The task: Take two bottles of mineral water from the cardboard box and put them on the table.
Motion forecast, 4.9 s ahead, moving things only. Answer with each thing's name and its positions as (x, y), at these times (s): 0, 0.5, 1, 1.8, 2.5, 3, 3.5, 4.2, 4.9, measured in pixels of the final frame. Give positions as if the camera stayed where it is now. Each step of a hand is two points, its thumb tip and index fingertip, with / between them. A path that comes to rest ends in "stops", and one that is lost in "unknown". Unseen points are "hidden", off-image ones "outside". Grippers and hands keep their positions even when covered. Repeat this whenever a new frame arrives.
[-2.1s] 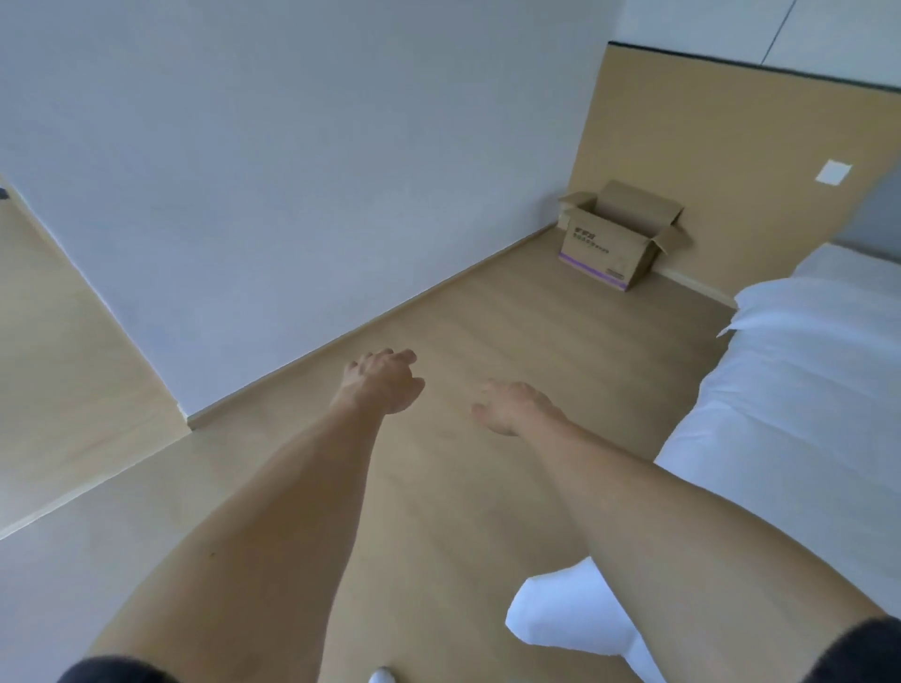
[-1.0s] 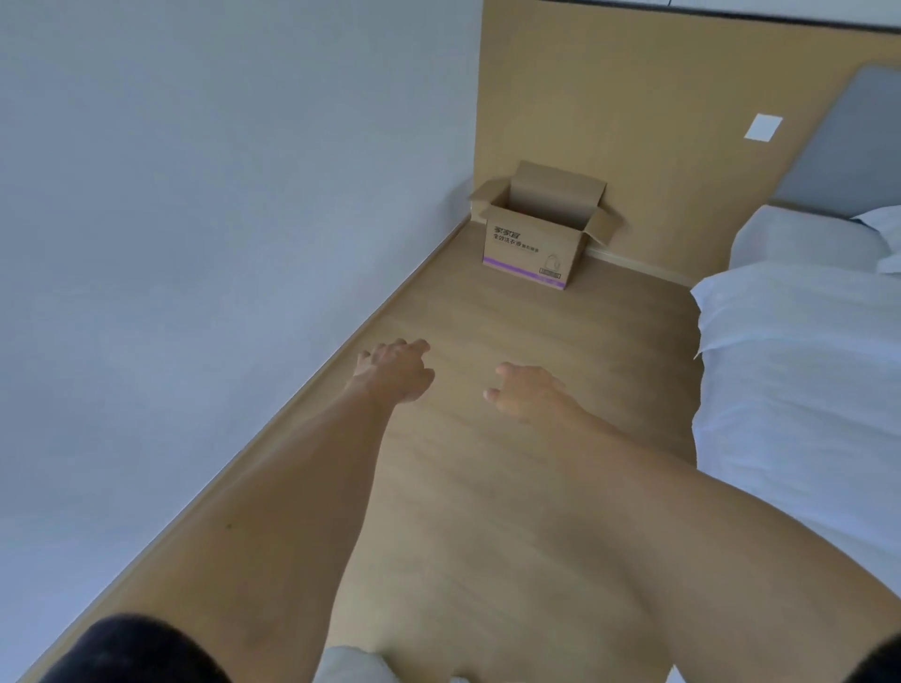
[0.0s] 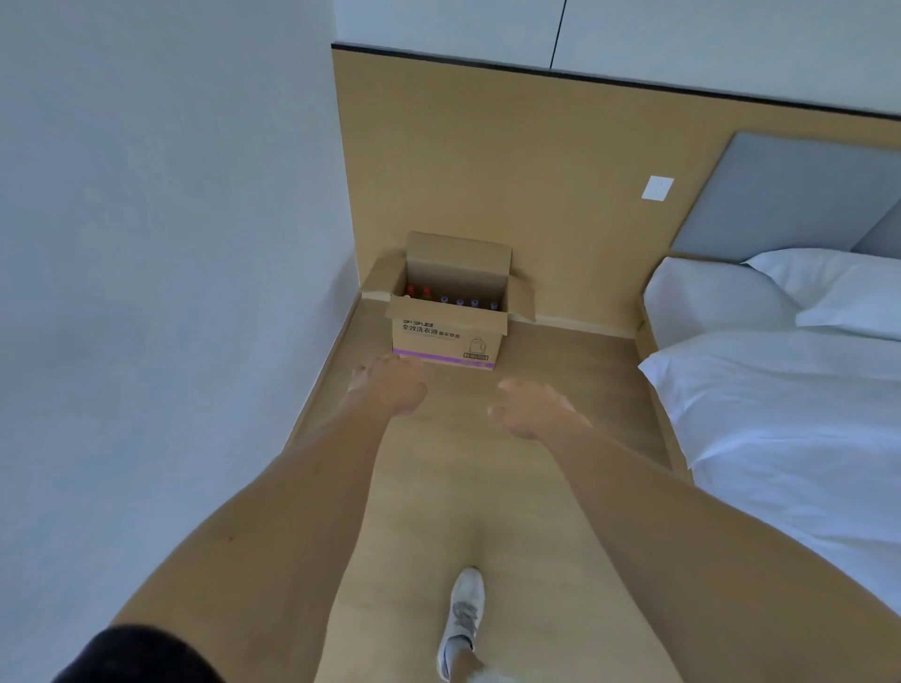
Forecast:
Ganten water bottle with blue cap: (445, 300) (445, 300) (445, 300) (445, 300) (445, 300) (445, 300) (445, 300) (444, 311) (453, 268)
Ganten water bottle with blue cap: (460, 303) (460, 303) (460, 303) (460, 303) (460, 303) (460, 303) (460, 303) (455, 316) (469, 273)
left hand: (413, 381)/(412, 366) (412, 263)/(412, 258) (439, 219)/(437, 216) (448, 203)/(449, 204) (449, 221)/(447, 223) (442, 271)/(441, 268) (440, 307)/(437, 297) (445, 315)/(440, 306) (459, 264)/(455, 264)
right hand: (491, 407)/(504, 386) (474, 281)/(481, 278) (485, 234)/(493, 233) (474, 210)/(484, 213) (477, 224)/(483, 228) (473, 278)/(480, 281) (459, 309)/(467, 303) (454, 321)/(460, 312) (469, 271)/(468, 271)

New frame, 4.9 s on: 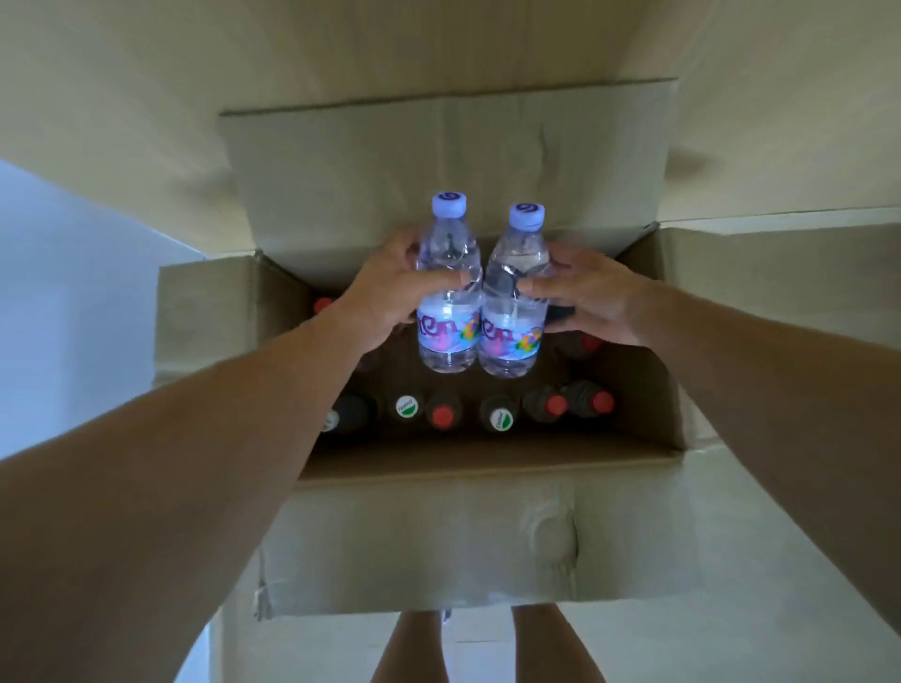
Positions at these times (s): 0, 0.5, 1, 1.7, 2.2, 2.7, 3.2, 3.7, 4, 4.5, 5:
Ganten water bottle with blue cap: (448, 292) (529, 112) hidden hidden hidden hidden hidden hidden hidden hidden hidden
Ganten water bottle with blue cap: (515, 296) (704, 115) hidden hidden hidden hidden hidden hidden hidden hidden hidden
left hand: (469, 283)/(450, 250) outside/(536, 13) unknown
right hand: (516, 295)/(507, 268) outside/(658, 53) unknown

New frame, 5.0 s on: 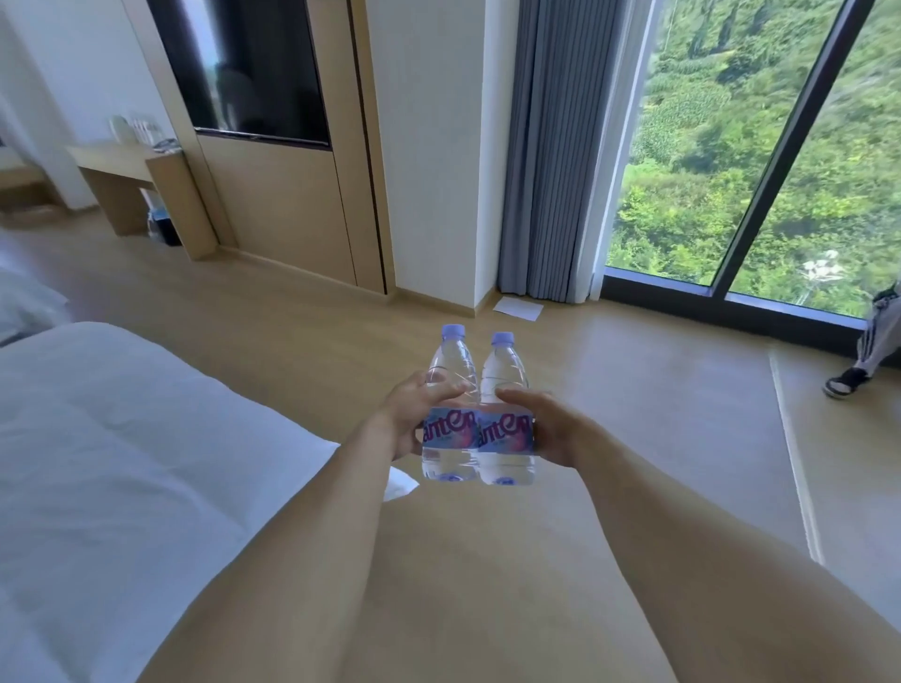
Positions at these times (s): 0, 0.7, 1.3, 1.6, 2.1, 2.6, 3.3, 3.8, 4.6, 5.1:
Ganten water bottle with blue cap: (450, 408) (448, 287) (382, 235) (345, 228) (310, 203) (278, 198) (221, 190) (190, 178) (131, 173) (104, 167)
Ganten water bottle with blue cap: (505, 413) (485, 291) (410, 230) (371, 219) (331, 197) (297, 189) (240, 183) (208, 179) (149, 170) (122, 164)
left hand: (475, 385)/(457, 388) (463, 265)/(444, 272) (392, 216)/(378, 224) (351, 207)/(349, 221) (311, 188)/(308, 195) (282, 184)/(271, 194) (224, 178)/(217, 185) (192, 166)/(185, 174) (133, 160)/(130, 169) (105, 155)/(101, 164)
right hand: (490, 400)/(487, 406) (476, 283)/(474, 287) (404, 221)/(403, 228) (365, 213)/(363, 219) (324, 191)/(320, 200) (290, 184)/(287, 194) (233, 176)/(235, 188) (202, 174)/(202, 182) (141, 165)/(144, 174) (112, 159)/(114, 167)

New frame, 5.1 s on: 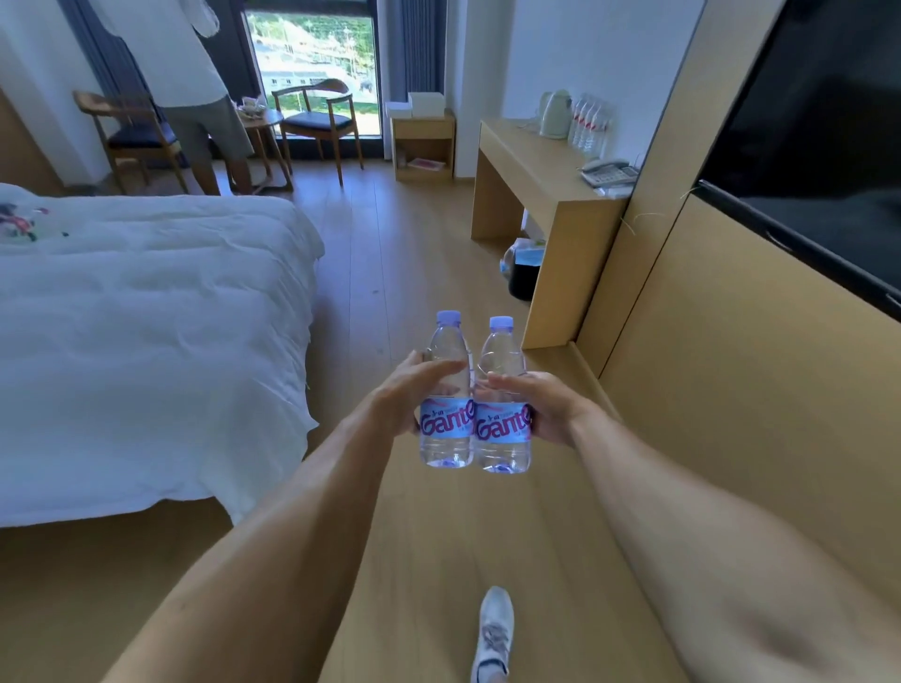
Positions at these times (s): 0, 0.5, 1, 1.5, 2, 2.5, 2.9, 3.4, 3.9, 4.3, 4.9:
Ganten water bottle with blue cap: (446, 394) (435, 278) (444, 233) (439, 176) (434, 155) (447, 131) (480, 122) (523, 118) (566, 114) (583, 125) (592, 141)
Ganten water bottle with blue cap: (503, 400) (476, 278) (478, 231) (463, 176) (455, 156) (465, 134) (494, 126) (528, 116) (573, 120) (585, 123) (595, 132)
left hand: (470, 364)/(450, 364) (455, 246)/(433, 255) (458, 206)/(444, 214) (449, 154)/(442, 163) (442, 136)/(436, 144) (455, 114)/(450, 121) (489, 109)/(485, 117) (530, 106)/(529, 112) (568, 104)/(573, 110) (581, 121)/(588, 116) (587, 134)/(596, 132)
right hand: (482, 384)/(477, 387) (466, 258)/(463, 269) (470, 212)/(469, 223) (457, 160)/(459, 171) (449, 141)/(453, 154) (461, 119)/(463, 132) (492, 116)/(495, 126) (531, 114)/(532, 118) (572, 118)/(580, 127) (581, 127)/(595, 128) (590, 139)/(603, 135)

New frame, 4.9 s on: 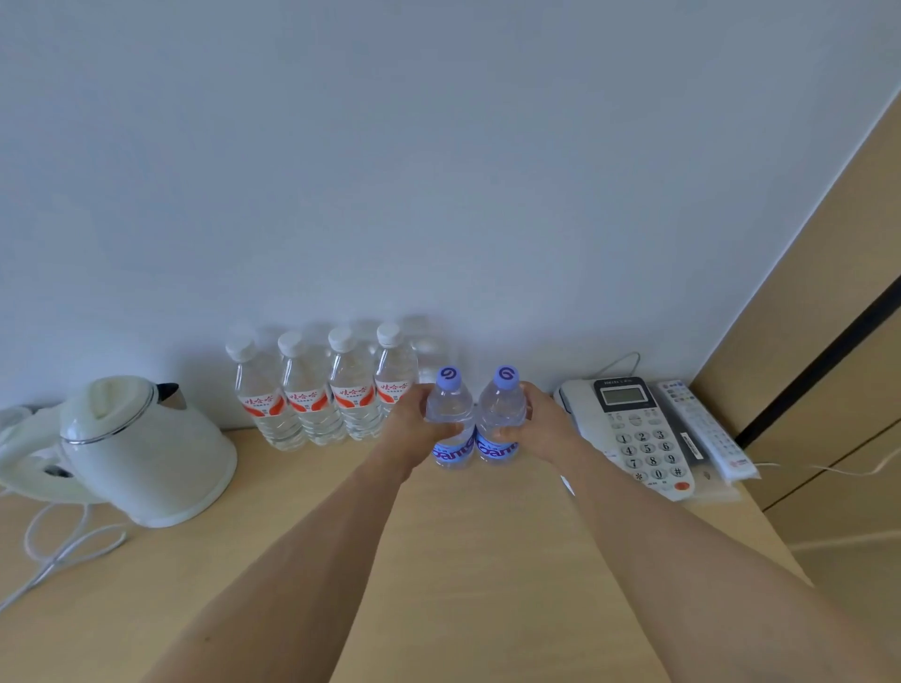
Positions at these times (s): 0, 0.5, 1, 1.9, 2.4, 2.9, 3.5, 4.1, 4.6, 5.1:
Ganten water bottle with blue cap: (450, 420) (453, 422) (451, 396) (447, 394) (446, 390) (447, 401) (447, 401) (447, 401) hidden hidden
Ganten water bottle with blue cap: (500, 415) (501, 415) (500, 413) (490, 384) (491, 384) (491, 391) (491, 391) (491, 391) hidden hidden
left hand: (459, 431)/(444, 398) (456, 402)/(450, 367) (435, 357)/(441, 344) (426, 344)/(438, 343) (423, 341)/(426, 332) (411, 320)/(394, 317) (493, 316)/(481, 302) outside/(878, 576) outside unknown
right hand: (493, 432)/(503, 398) (497, 423)/(507, 384) (498, 416)/(506, 383) (491, 385)/(498, 354) (495, 370)/(508, 340) (497, 348)/(504, 320) (549, 361)/(560, 342) outside outside unknown

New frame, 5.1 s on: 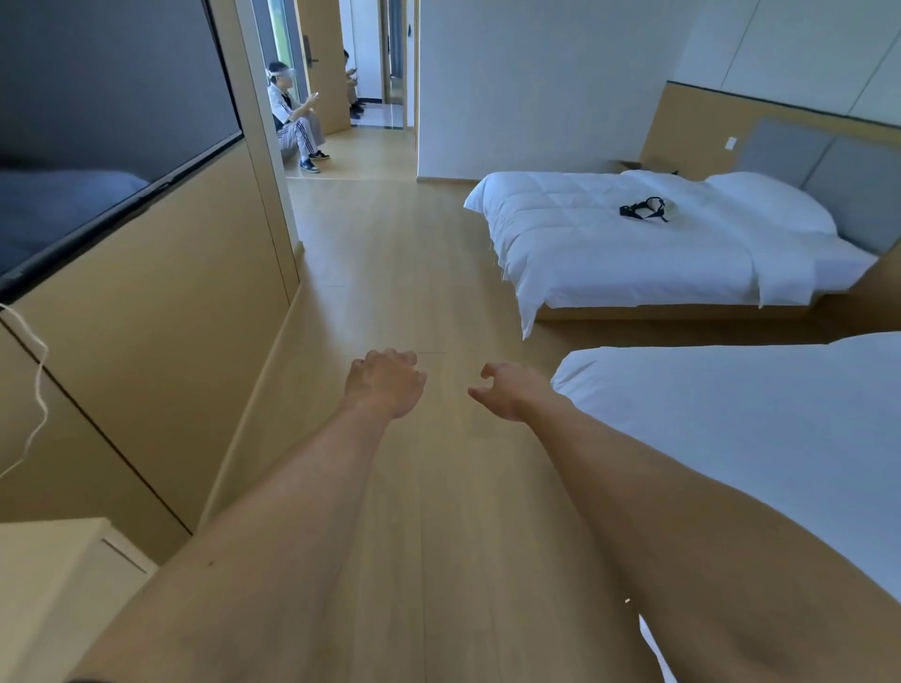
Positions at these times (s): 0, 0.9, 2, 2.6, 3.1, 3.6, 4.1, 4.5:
left hand: (418, 365)/(405, 358) (392, 278)/(387, 278) (409, 200)/(410, 200) (416, 184)/(417, 184) (405, 157)/(406, 157) (404, 144)/(403, 145) (411, 132)/(411, 133) (413, 126)/(414, 126)
right hand: (471, 386)/(485, 374) (434, 292)/(448, 286) (440, 213)/(447, 213) (437, 190)/(444, 190) (426, 166)/(433, 165) (421, 149)/(427, 151) (424, 134)/(428, 136) (426, 129)/(431, 131)

